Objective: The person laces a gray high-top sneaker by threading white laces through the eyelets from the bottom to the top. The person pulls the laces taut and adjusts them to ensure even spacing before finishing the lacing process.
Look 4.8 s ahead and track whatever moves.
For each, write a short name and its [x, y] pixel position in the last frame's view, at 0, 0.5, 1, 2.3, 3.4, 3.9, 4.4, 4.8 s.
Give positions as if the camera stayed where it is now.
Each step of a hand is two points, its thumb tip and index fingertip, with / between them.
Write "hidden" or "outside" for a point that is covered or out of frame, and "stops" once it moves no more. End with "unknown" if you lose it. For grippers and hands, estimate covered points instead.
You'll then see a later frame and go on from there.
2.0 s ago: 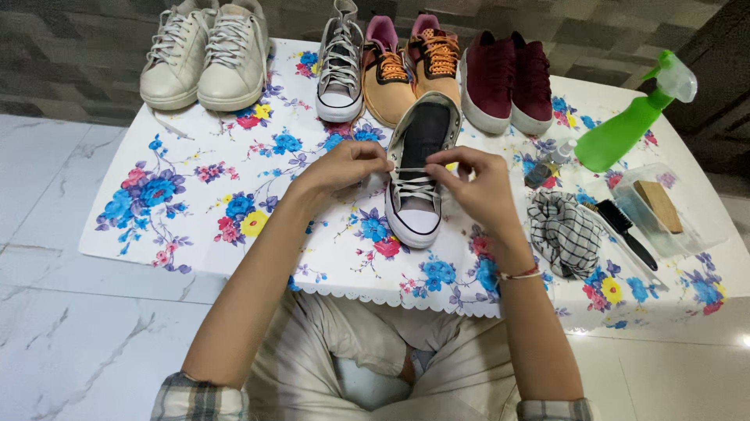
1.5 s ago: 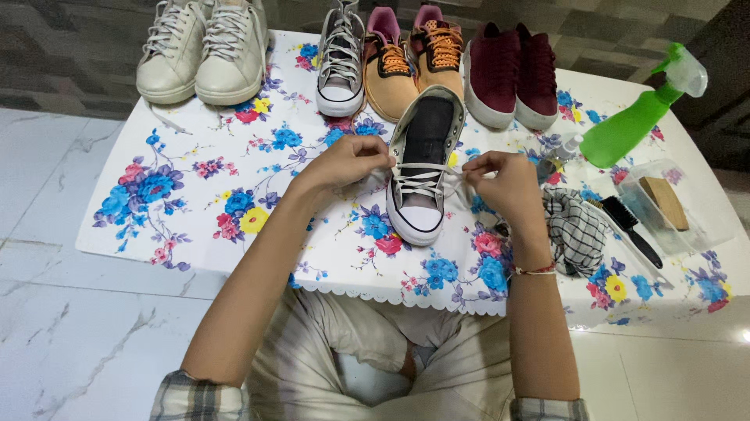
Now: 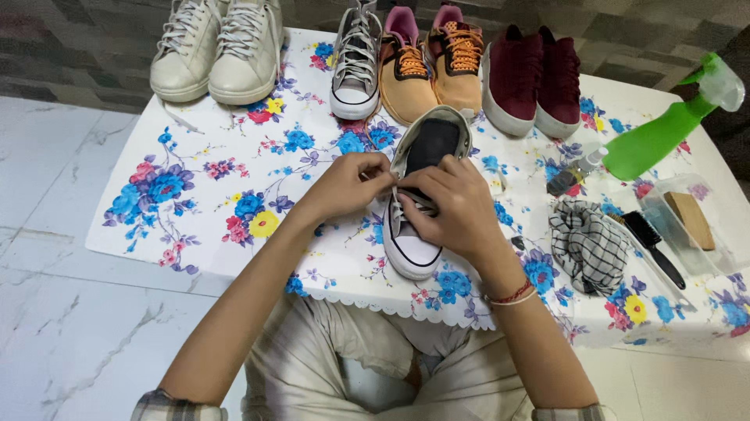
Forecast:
white shoelace: [400, 203] [416, 205] [421, 200] [420, 212] [437, 218] [420, 203] [433, 213] [439, 214]
left hand: [393, 178]/[394, 185] [388, 180]/[389, 189] [384, 182]/[385, 194] [397, 180]/[388, 176] [442, 195]/[435, 190] [369, 183]/[360, 182] [438, 200]/[438, 190] [444, 200]/[435, 195]
right hand: [401, 192]/[401, 188] [435, 187]/[431, 183] [496, 180]/[491, 176] [453, 190]/[455, 206] stops

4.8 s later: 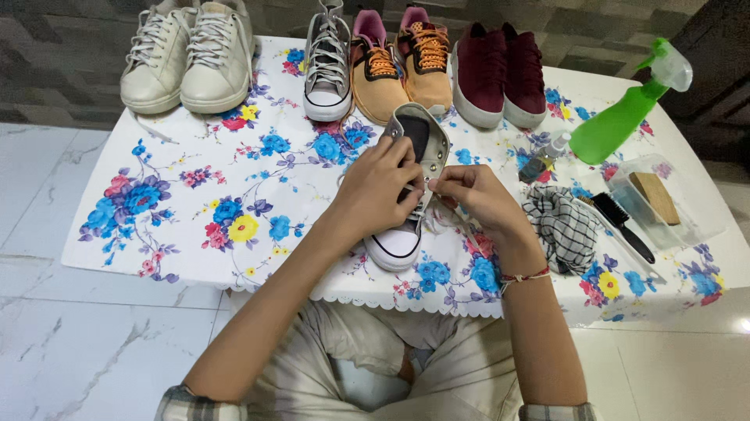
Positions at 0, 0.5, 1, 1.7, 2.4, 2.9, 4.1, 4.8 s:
white shoelace: [415, 207] [402, 200] [399, 198] [420, 207] [398, 204] [396, 209] [395, 209] [380, 211]
left hand: [419, 193]/[410, 190] [382, 176]/[381, 180] [351, 178]/[359, 157] [417, 196]/[411, 190] [353, 154]/[352, 154] [325, 156]/[315, 135] [367, 195]/[370, 202] [366, 194]/[366, 203]
right hand: [431, 186]/[433, 197] [430, 184]/[434, 196] [430, 183]/[434, 198] [431, 186]/[433, 198] [429, 185]/[432, 197] [430, 183]/[433, 195] [418, 162]/[432, 175] [384, 219]/[391, 227]

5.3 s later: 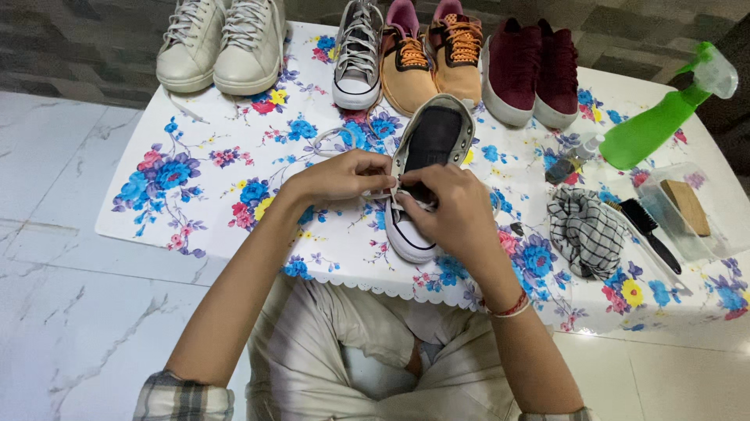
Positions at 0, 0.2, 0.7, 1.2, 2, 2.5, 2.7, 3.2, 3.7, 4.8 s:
white shoelace: [395, 198] [395, 198] [398, 199] [425, 197] [397, 201] [424, 196] [426, 195] [395, 200] [413, 199] [396, 201]
right hand: [403, 195]/[402, 181] [404, 197]/[397, 186] [405, 188]/[398, 183] [467, 189]/[469, 179] [401, 189]/[394, 186] [476, 180]/[474, 177] [468, 185]/[466, 183] [400, 193]/[394, 187] [435, 186]/[429, 182] [404, 193]/[398, 183]

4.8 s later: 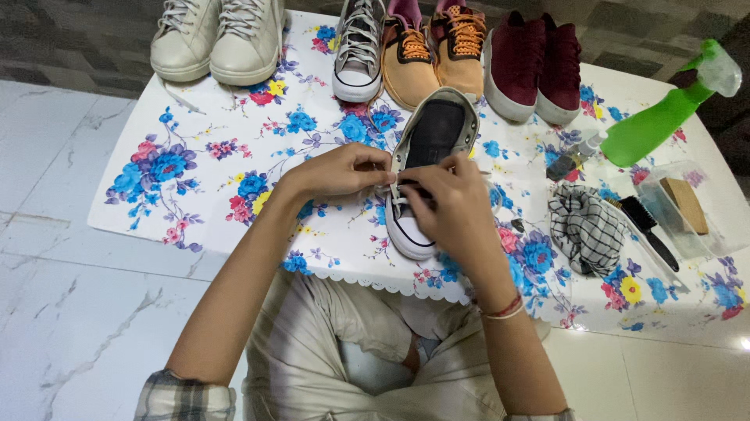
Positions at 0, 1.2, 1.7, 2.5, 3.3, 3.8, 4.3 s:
white shoelace: [398, 195] [440, 197] [431, 199] [439, 198] [450, 197] [436, 190] [438, 192]
left hand: [390, 176]/[390, 188] [390, 175]/[391, 189] [389, 176]/[390, 189] [398, 181]/[383, 187] [442, 188]/[436, 187] [382, 166]/[381, 169] [400, 166]/[415, 157]
right hand: [406, 188]/[401, 177] [495, 175]/[494, 173] [446, 173]/[458, 197] [458, 176]/[462, 205] [456, 176]/[460, 205] [455, 177]/[457, 204] [459, 181]/[462, 206]

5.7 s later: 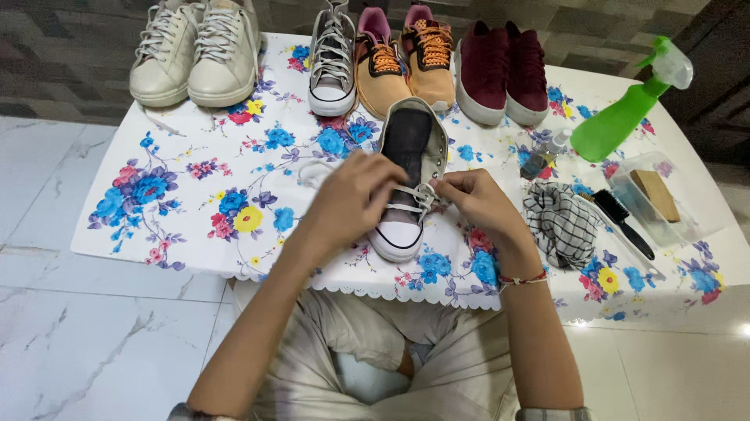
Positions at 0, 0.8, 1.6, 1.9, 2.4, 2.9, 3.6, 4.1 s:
white shoelace: [412, 198] [412, 196] [412, 195] [421, 196] [414, 196] [380, 205] [399, 207] [399, 207]
left hand: [389, 187]/[403, 182] [388, 175]/[391, 168] [382, 171]/[386, 158] [417, 191]/[419, 183] [393, 180]/[393, 180] [312, 190]/[314, 172] [386, 179]/[368, 193] [375, 183]/[365, 197]
right hand: [437, 185]/[437, 206] [436, 187]/[438, 209] [435, 187]/[434, 207] [432, 185]/[432, 204] [427, 181]/[427, 207] [429, 183]/[429, 207] [425, 189]/[428, 210] [428, 207]/[426, 215]

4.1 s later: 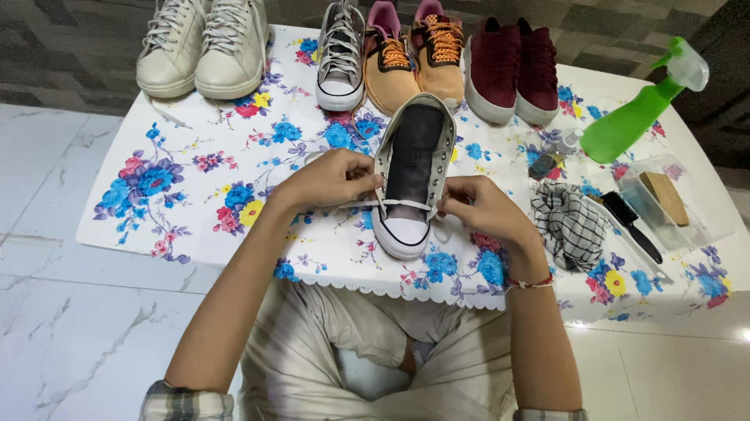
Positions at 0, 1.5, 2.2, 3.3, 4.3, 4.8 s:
white shoelace: [405, 203] [399, 195] [396, 195] [388, 196] [417, 191] [407, 195]
right hand: [435, 205]/[433, 213] [406, 182]/[411, 175] [403, 193]/[401, 185] [387, 197]/[384, 183] [464, 186]/[464, 181] [420, 188]/[420, 177]

